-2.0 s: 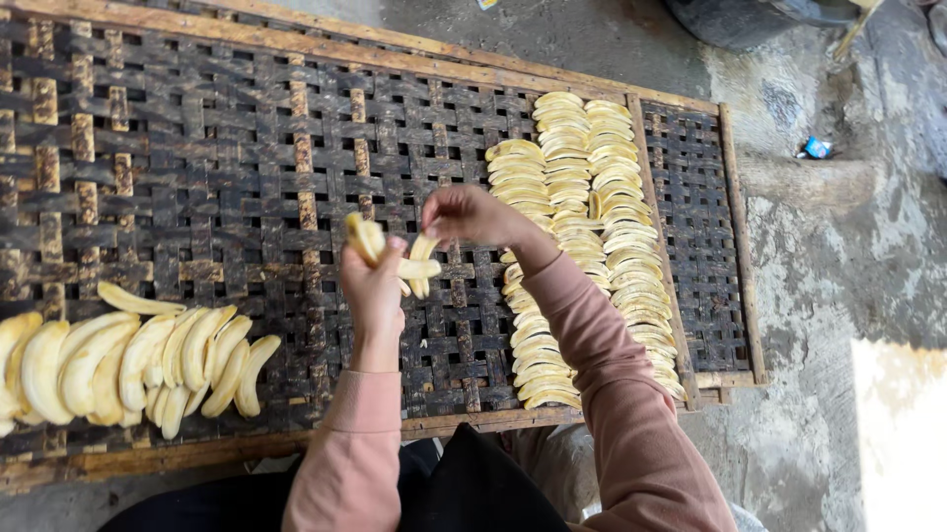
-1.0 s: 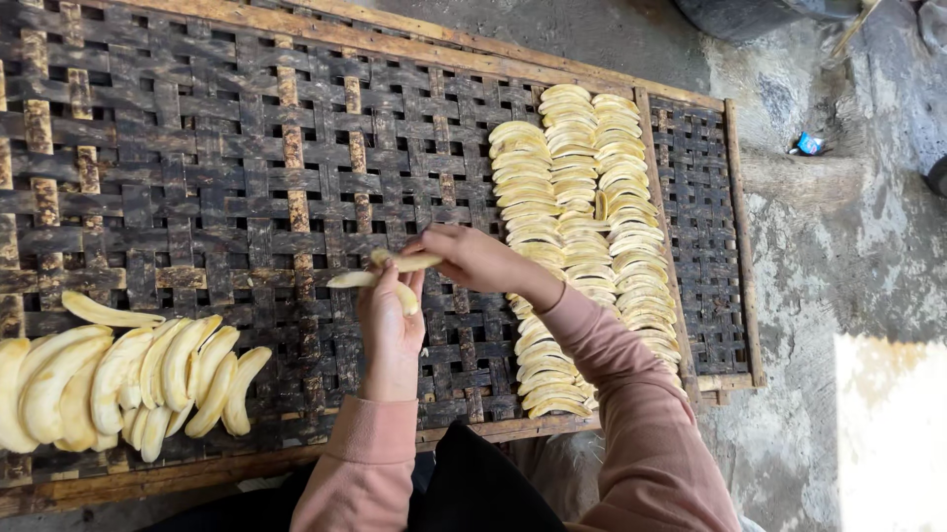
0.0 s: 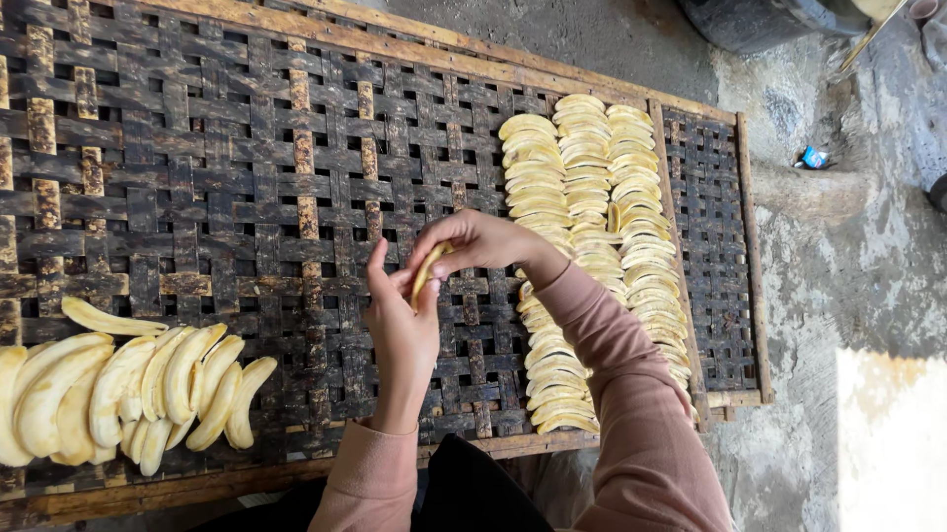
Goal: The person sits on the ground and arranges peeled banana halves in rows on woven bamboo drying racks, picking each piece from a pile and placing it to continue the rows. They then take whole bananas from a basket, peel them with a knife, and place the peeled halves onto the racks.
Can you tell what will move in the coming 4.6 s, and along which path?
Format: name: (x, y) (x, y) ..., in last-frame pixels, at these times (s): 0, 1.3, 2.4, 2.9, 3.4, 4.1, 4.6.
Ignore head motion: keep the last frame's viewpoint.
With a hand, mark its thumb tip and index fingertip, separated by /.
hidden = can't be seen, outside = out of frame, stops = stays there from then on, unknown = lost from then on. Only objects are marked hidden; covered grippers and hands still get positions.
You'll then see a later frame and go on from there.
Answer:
peeled banana half: (428, 266) (514, 84) stops
peeled banana half: (109, 321) (109, 321) (109, 321) (109, 321) (109, 321) (290, 127) (509, 65)
bunch of peeled banana halves: (232, 402) (235, 385) (199, 282) outside (99, 349) (58, 377) (116, 331)
left hand: (430, 279)/(382, 243) outside (108, 304)/(122, 263) outside outside/(6, 331) outside (14, 337)/(39, 299)
right hand: (442, 265)/(419, 251) (255, 372)/(215, 360) (277, 201)/(235, 179) (95, 282)/(70, 287) (319, 177)/(305, 157) (334, 121)/(330, 119) (521, 62)/(525, 53)

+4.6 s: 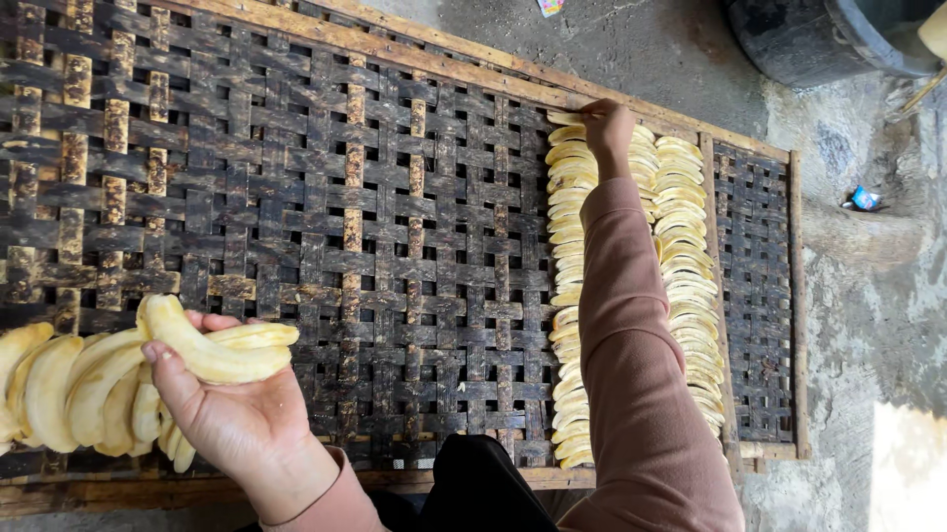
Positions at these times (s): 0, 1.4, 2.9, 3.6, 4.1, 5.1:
bunch of peeled banana halves: (216, 349) (495, 441) (492, 438) (485, 432) (484, 441) (481, 468)
bunch of peeled banana halves: hidden hidden (236, 347) (236, 347) (236, 347) (231, 319)
left hand: (148, 354)/(165, 320) (501, 344)/(497, 338) (497, 399)/(481, 370) (489, 352)/(483, 339) (472, 341)/(470, 333) (248, 306)/(211, 268)
right hand: (576, 110)/(580, 102) (514, 371)/(504, 351) (526, 394)/(525, 382) (503, 360)/(510, 353) (507, 374)/(505, 362) (356, 347)/(357, 323)

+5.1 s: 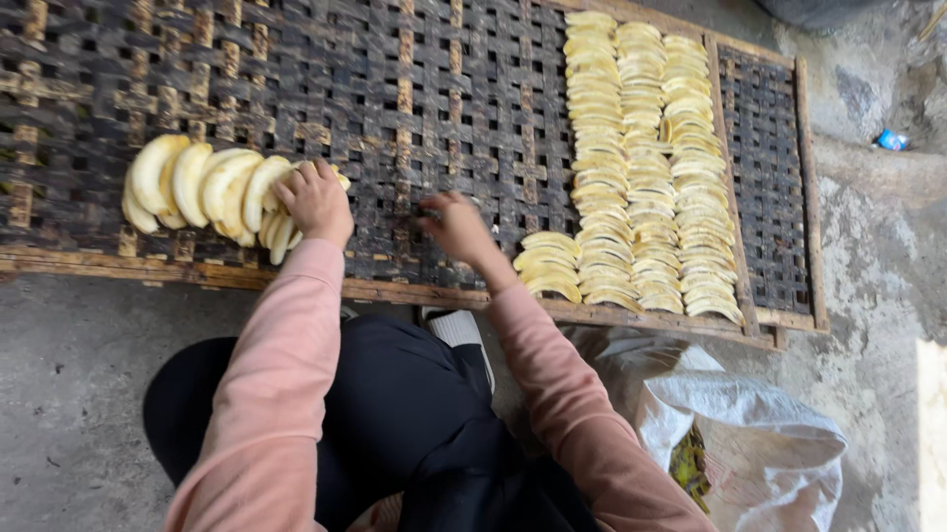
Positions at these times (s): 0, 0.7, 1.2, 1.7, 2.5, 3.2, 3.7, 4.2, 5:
bunch of peeled banana halves: (329, 185) (319, 208) (322, 197) (452, 173) (478, 183) (520, 202) (518, 219) (513, 216) (527, 197)
left hand: (338, 183)/(315, 143) (300, 224)/(299, 222) (324, 200)/(300, 181) (458, 168)/(468, 162) (488, 185)/(481, 190) (522, 261)/(490, 237) (504, 274)/(502, 257) (510, 216)/(501, 216) (307, 207)/(234, 181)
right hand: (421, 220)/(422, 201) (350, 223)/(309, 170) (341, 213)/(333, 182) (465, 183)/(464, 167) (537, 214)/(538, 210) (522, 202)/(517, 197) (509, 210)/(507, 204) (517, 198)/(516, 193) (463, 191)/(454, 164)

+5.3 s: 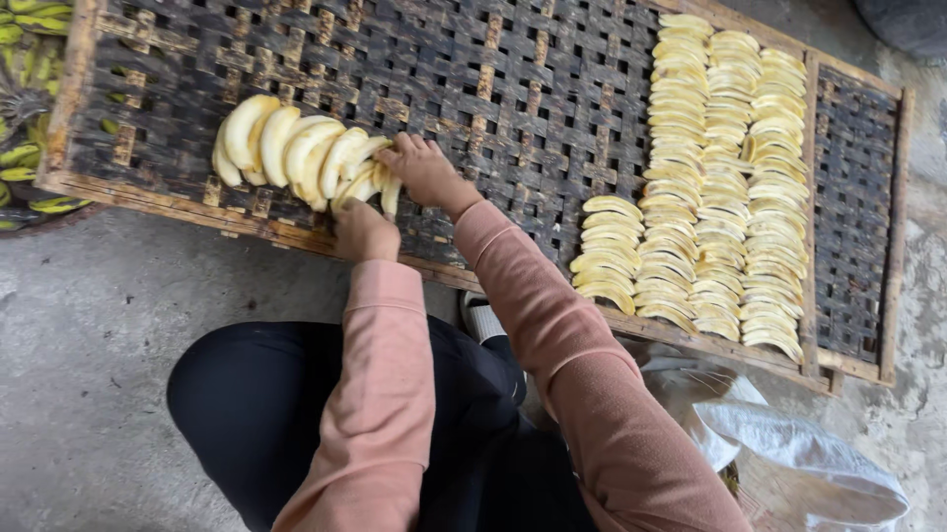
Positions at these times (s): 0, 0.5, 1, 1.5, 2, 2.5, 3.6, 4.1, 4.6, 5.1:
bunch of peeled banana halves: (379, 185) (439, 201) (507, 182) (550, 181) (525, 183) (572, 175) (605, 163) stops
bunch of peeled banana halves: hidden (347, 153) (347, 153) (347, 153) (347, 153) (347, 153) (337, 134) (314, 124) (499, 89) (515, 124)
left hand: (390, 214)/(346, 203) (420, 169)/(441, 173) (506, 151)/(508, 154) (554, 161)/(548, 163) (546, 170)/(526, 169) (565, 176)/(548, 158) (342, 135)/(317, 111) (293, 61)/(291, 70) (512, 86)/(512, 84) (521, 124)/(515, 119)
right hand: (400, 171)/(367, 146) (427, 218)/(435, 193) (601, 177)/(594, 163) (584, 184)/(585, 179) (592, 157)/(583, 149) (580, 169)/(571, 159) (367, 157)/(340, 117) (358, 149)/(354, 127) (520, 102)/(536, 72) (590, 137)/(590, 128)

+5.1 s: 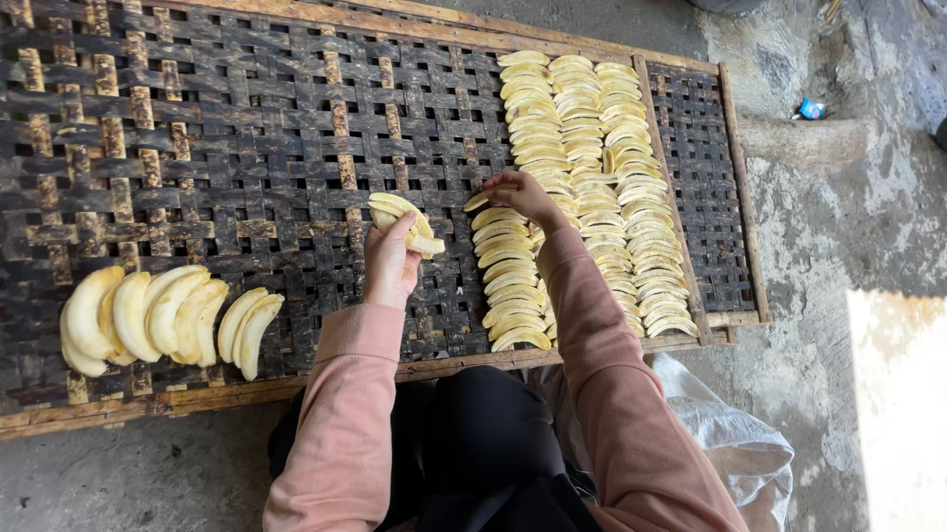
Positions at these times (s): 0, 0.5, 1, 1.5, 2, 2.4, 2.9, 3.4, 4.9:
bunch of peeled banana halves: (404, 222) (407, 229) (416, 223) (401, 218) (390, 243) (396, 219) (445, 167) (466, 174) (466, 174)
bunch of peeled banana halves: (249, 327) (249, 327) (249, 327) (249, 327) (249, 327) (249, 327) (249, 327) (249, 327) (344, 230)
left hand: (411, 208)/(403, 200) (414, 217)/(409, 211) (422, 213)/(411, 206) (380, 204)/(391, 199) (385, 210)/(392, 217) (401, 220)/(395, 197) (351, 226)/(323, 212) (266, 349)/(195, 347) (360, 205)/(344, 203)
right hand: (479, 191)/(476, 182) (489, 195)/(484, 183) (431, 214)/(415, 208) (483, 176)/(479, 171) (442, 184)/(429, 178) (479, 164)/(479, 159) (459, 147)/(452, 139) (333, 247)/(318, 221) (425, 148)/(413, 136)

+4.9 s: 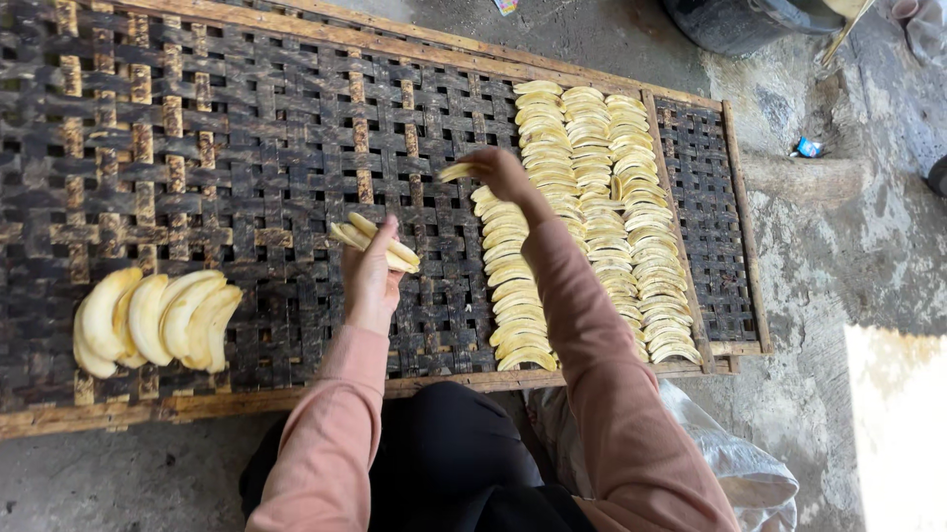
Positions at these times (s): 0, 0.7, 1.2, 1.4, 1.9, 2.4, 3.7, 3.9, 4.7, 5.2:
bunch of peeled banana halves: (376, 244) (401, 235) (373, 229) (380, 232) (382, 227) (375, 225) (480, 134) (466, 136) stops
peeled banana half: (148, 318) (148, 318) (148, 318) (148, 318) (148, 318) (148, 318) (148, 318) (148, 318) (123, 322) (83, 303)
left hand: (389, 221)/(372, 219) (412, 229)/(403, 227) (393, 221)/(386, 216) (398, 224)/(388, 215) (366, 222)/(384, 208) (368, 224)/(372, 203) (87, 247)/(65, 244) (13, 296)/outside outside (95, 310)/(81, 303)
right hand: (452, 170)/(441, 159) (429, 211)/(415, 204) (485, 149)/(480, 149) (472, 164)/(468, 160) (392, 247)/(380, 202) (465, 132)/(453, 123) (488, 122)/(487, 112) (357, 186)/(348, 158) (156, 329)/(118, 304) (151, 316)/(105, 278)

